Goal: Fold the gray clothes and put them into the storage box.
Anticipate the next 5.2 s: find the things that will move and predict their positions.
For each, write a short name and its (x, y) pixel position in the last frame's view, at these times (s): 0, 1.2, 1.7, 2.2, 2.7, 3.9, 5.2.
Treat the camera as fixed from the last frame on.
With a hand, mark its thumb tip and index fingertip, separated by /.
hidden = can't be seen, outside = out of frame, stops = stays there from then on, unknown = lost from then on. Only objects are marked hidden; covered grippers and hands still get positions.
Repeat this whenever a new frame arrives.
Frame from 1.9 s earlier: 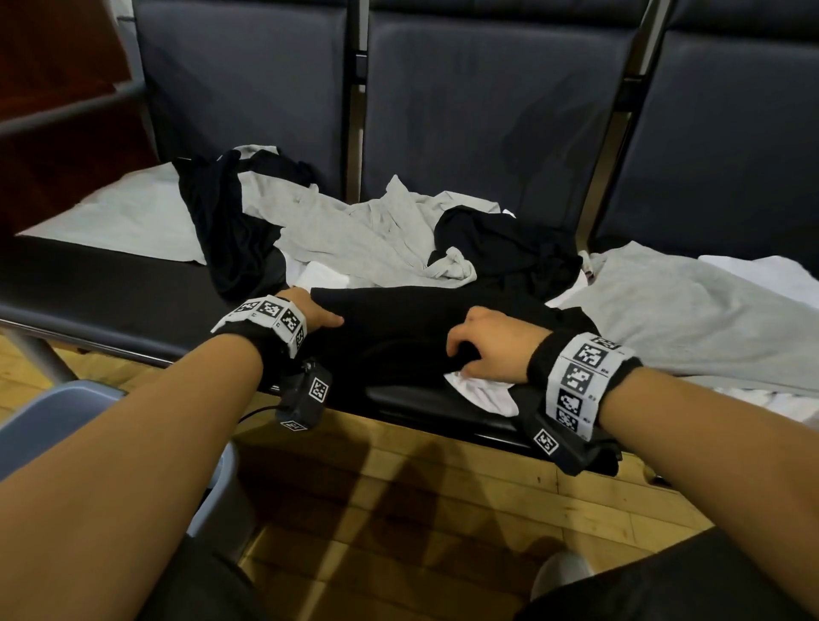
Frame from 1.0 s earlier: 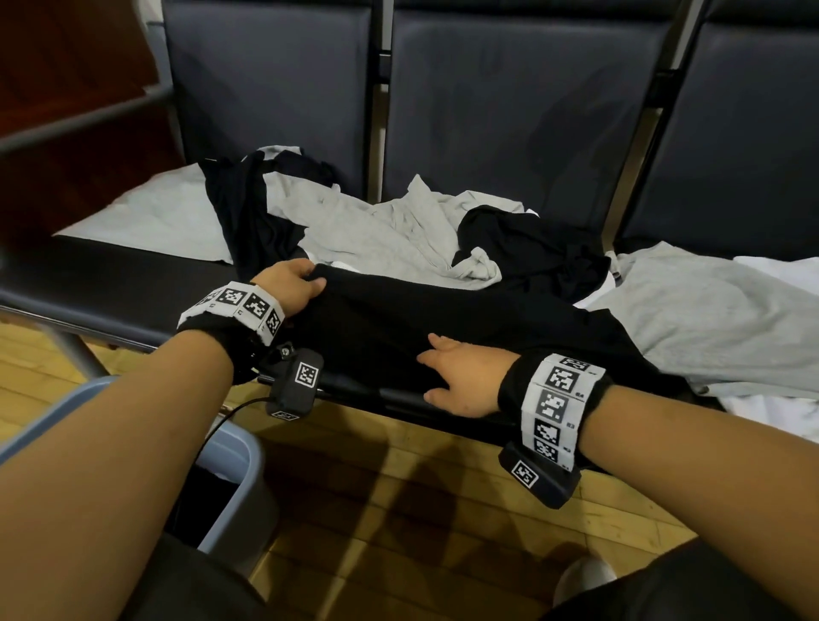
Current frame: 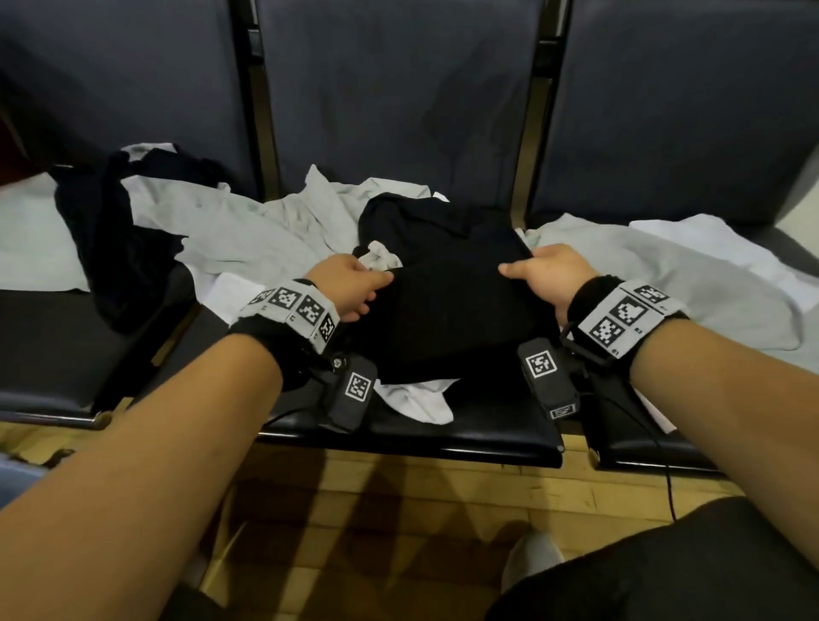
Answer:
black garment: (445, 320) (353, 239) outside outside outside hidden hidden
gray tank top: (262, 237) (262, 237) (262, 237) (262, 237) (262, 237) (275, 237) (334, 219)
left hand: (391, 271)/(379, 282) (253, 192)/(287, 199) outside outside outside (289, 275)/(285, 260) (290, 234)/(263, 239)
right hand: (493, 269)/(501, 270) (424, 198)/(413, 192) outside outside/(1, 520) (24, 554)/(61, 540) (349, 275)/(356, 254) (399, 145)/(385, 150)

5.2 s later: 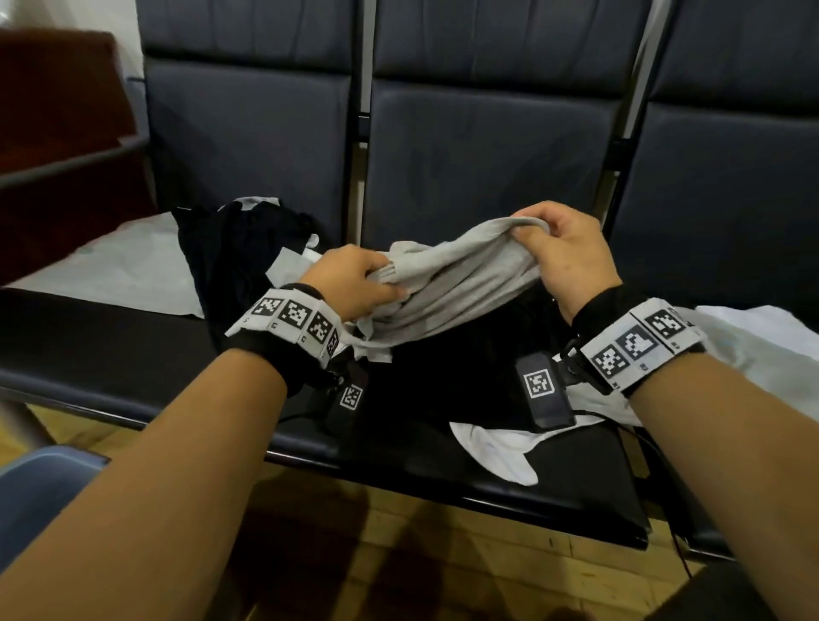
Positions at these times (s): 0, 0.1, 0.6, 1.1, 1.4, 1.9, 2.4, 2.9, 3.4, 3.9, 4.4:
gray tank top: (448, 282) (449, 281) (458, 352) (460, 350) (472, 373) (492, 364) (510, 378) (512, 361) (483, 363) (460, 363) (452, 351)
left hand: (410, 290)/(391, 293) (405, 291)/(395, 294) (385, 309)/(358, 308) (383, 259)/(371, 249) (434, 274)/(426, 279) (466, 377)/(446, 375) (494, 352)/(479, 348) (515, 303)/(522, 319) (419, 278)/(420, 276) (338, 250)/(347, 280) (360, 257)/(371, 263)
right hand: (517, 227)/(504, 230) (523, 228)/(511, 233) (526, 265)/(527, 273) (518, 270)/(531, 286) (473, 312)/(469, 273) (503, 261)/(487, 275) (516, 278)/(499, 294) (515, 301)/(496, 295) (544, 303)/(538, 299) (568, 299)/(550, 302) (574, 274)/(552, 289)

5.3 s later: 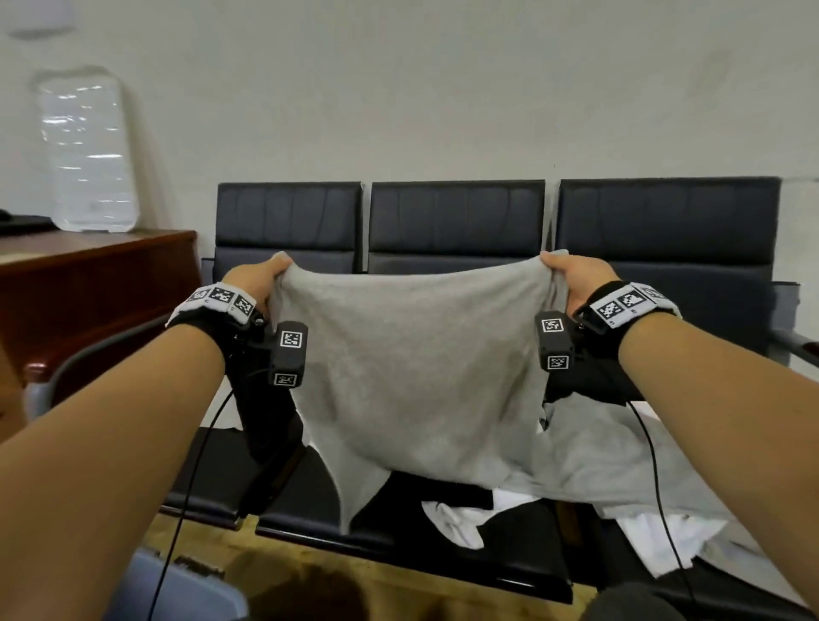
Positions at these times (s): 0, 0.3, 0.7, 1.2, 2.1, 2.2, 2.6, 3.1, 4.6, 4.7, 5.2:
gray tank top: (416, 371) (419, 394) (420, 405) (433, 307) (420, 464) (422, 465) (422, 465) (426, 481) (418, 444) (417, 442) (420, 470)
left hand: (291, 252)/(288, 276) (297, 287)/(296, 277) (307, 310)/(326, 301) (334, 238)/(331, 229) (292, 533)/(292, 526) (314, 516)/(304, 512) (347, 421)/(341, 424) (377, 395)/(367, 396) (321, 359)/(333, 355) (323, 370)/(331, 361) (304, 464)/(308, 463)
right hand: (535, 260)/(534, 270) (536, 294)/(535, 277) (520, 319)/(521, 314) (542, 219)/(536, 217) (545, 535)/(543, 531) (525, 506)/(533, 502) (497, 410)/(507, 417) (477, 382)/(499, 372) (490, 355)/(494, 353) (491, 359)/(497, 358) (525, 462)/(522, 462)

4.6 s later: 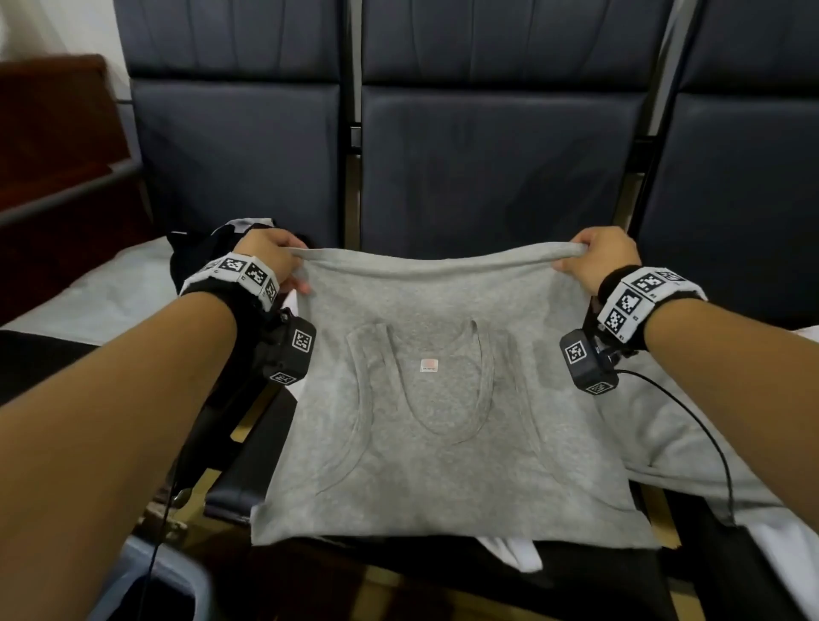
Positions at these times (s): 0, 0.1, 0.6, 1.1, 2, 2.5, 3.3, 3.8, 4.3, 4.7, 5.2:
gray tank top: (442, 403) (441, 405) (448, 463) (451, 483) (441, 474) (420, 472) (418, 486) (539, 480) (522, 445) (531, 448) (543, 452)
left hand: (287, 263)/(307, 256) (290, 281)/(302, 266) (261, 434)/(267, 435) (245, 506)/(241, 502) (311, 483)/(305, 485) (309, 459)/(266, 457) (324, 383)/(318, 381) (554, 375)/(560, 403) (474, 397)/(444, 404) (491, 391)/(473, 393) (516, 383)/(499, 392)
right hand: (556, 259)/(564, 257) (560, 268)/(571, 267) (612, 439)/(609, 439) (635, 497)/(632, 491) (481, 513)/(482, 503) (452, 515)/(465, 489) (392, 485)/(418, 433) (576, 395)/(559, 416) (577, 438)/(580, 436) (579, 416)/(595, 429) (573, 436)/(608, 447)

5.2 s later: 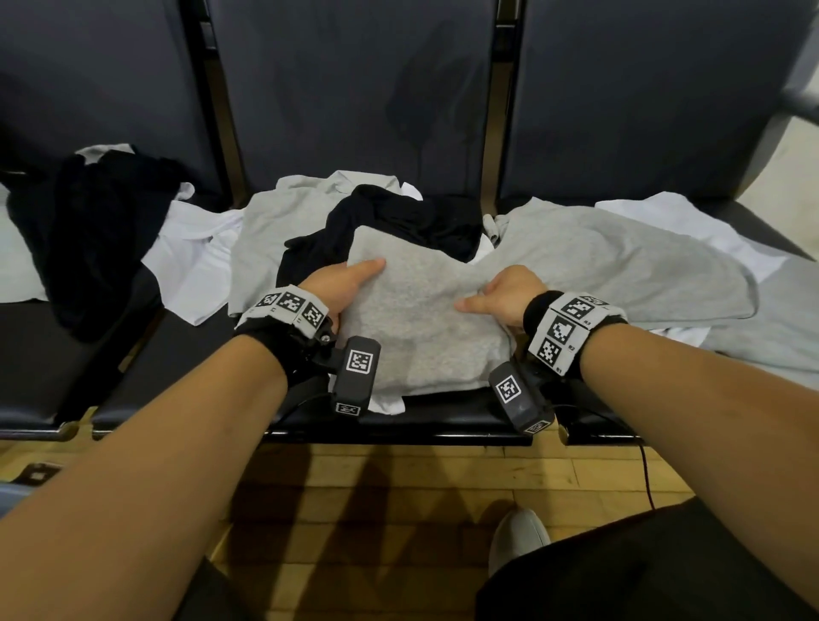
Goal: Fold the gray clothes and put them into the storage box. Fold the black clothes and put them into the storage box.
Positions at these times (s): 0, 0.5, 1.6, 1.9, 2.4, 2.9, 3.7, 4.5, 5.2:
gray tank top: (422, 318) (384, 260) outside outside outside (79, 602) stops
black garment: (390, 218) (390, 218) (390, 218) (390, 218) (390, 218) (390, 218) (379, 272) (352, 202) (326, 272)
left hand: (390, 258)/(383, 277) (336, 198)/(359, 207) outside outside outside outside (274, 300)/(267, 301) (232, 178)/(228, 180) (192, 238)/(197, 253)
right hand: (451, 303)/(481, 307) (424, 232)/(406, 248) outside outside (26, 573)/(51, 557) outside (378, 293)/(391, 269) (386, 159)/(390, 166) (352, 260)/(361, 255)

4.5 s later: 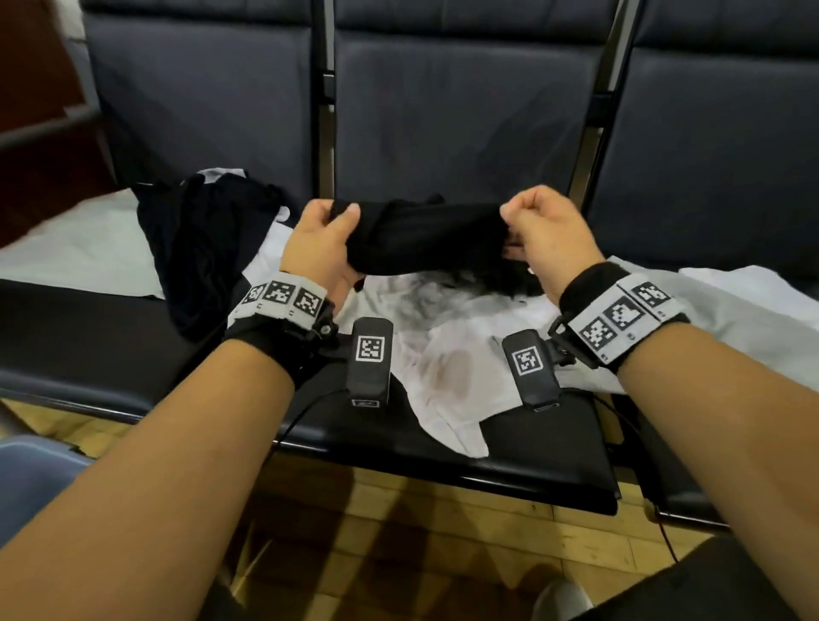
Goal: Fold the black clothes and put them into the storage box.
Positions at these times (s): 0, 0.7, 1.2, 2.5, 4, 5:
black garment: (429, 239) (394, 318) (414, 345) (395, 368) (439, 369) outside
left hand: (360, 213)/(357, 214) (318, 262)/(321, 276) (395, 291)/(403, 285) (399, 299)/(397, 289) (276, 330)/(269, 336) outside
right hand: (501, 210)/(506, 217) (456, 300)/(464, 296) (411, 263)/(429, 283) (379, 311)/(377, 282) (532, 303)/(541, 303) outside

